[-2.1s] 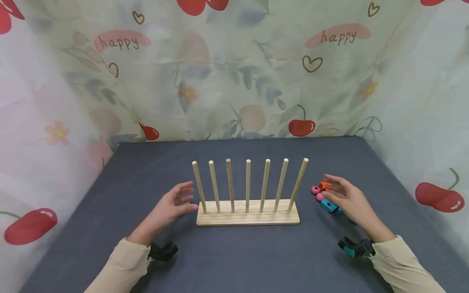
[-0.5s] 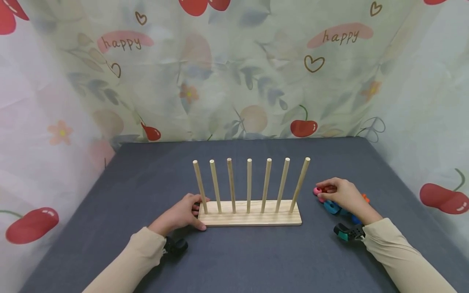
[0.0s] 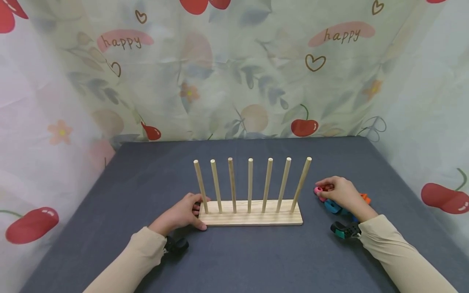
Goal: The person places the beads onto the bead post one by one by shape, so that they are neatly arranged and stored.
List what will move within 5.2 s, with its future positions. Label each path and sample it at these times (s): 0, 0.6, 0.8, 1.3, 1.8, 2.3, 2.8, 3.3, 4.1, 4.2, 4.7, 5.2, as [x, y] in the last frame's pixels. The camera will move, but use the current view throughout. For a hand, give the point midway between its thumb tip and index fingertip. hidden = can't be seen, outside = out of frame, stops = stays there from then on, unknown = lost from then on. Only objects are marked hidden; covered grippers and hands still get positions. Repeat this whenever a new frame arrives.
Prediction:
pink round bead: [318, 190] [318, 191] [317, 190] [320, 173] [321, 143] [288, 138] [244, 143] [230, 154] [230, 159] [230, 160] [230, 172] [232, 192]
right hand: [313, 188] [312, 188] [311, 188] [313, 171] [318, 140] [288, 135] [245, 142] [229, 154] [230, 157] [231, 159] [232, 170] [233, 188]

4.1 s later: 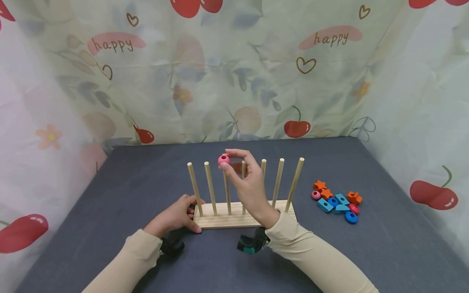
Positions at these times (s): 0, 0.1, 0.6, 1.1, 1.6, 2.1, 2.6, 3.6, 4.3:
pink round bead: [224, 160] [224, 161] [225, 174] [227, 193] [229, 205] [229, 209] stops
right hand: [224, 159] [225, 161] [226, 171] [228, 190] [229, 200] [229, 203] [229, 204] [234, 205] [261, 219]

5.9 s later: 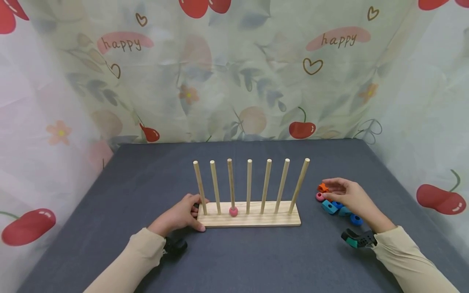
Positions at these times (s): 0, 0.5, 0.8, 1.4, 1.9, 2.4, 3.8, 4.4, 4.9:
pink round bead: [320, 197] [320, 196] [320, 196] [322, 188] [324, 156] [310, 139] [231, 157] [229, 155] [230, 160]
right hand: [319, 186] [314, 193] [315, 195] [315, 187] [317, 156] [306, 138] [227, 157] stops

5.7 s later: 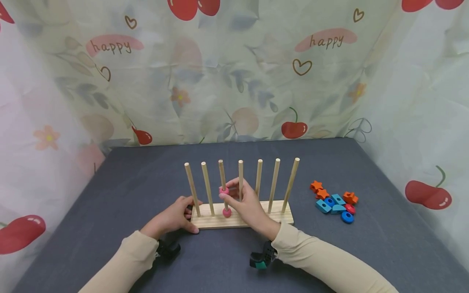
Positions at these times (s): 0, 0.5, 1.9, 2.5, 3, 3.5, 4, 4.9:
pink round bead: [224, 192] [226, 206] stops
right hand: [223, 189] [225, 203] [226, 204] [243, 215] [273, 209] [322, 193] [326, 191] [316, 202]

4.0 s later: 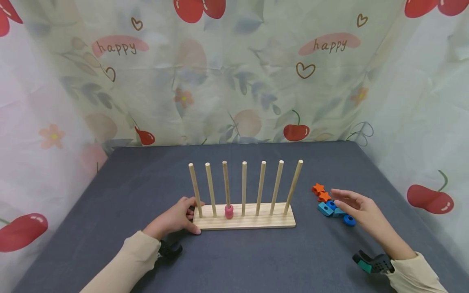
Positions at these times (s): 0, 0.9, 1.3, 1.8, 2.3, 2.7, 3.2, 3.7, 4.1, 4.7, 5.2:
light blue semicircle bead: [325, 209] [325, 208] [325, 208] [324, 205] [316, 177] [314, 156] [285, 155] [261, 155] [249, 158] [245, 162] [244, 180]
right hand: [328, 194] [317, 205] [318, 207] [316, 203] [309, 175] [309, 154] [281, 157] [261, 155] [249, 157] [244, 161] [244, 178]

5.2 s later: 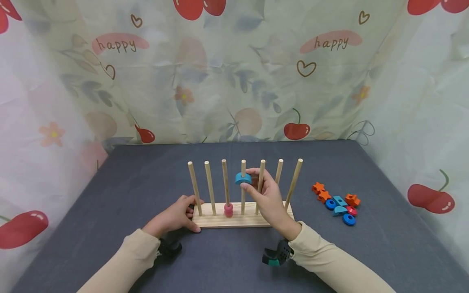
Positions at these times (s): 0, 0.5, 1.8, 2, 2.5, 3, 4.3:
light blue semicircle bead: [243, 179] [243, 201] [243, 211] stops
right hand: [244, 176] [243, 198] [242, 205] [242, 206] [242, 206] [242, 205] [315, 182]

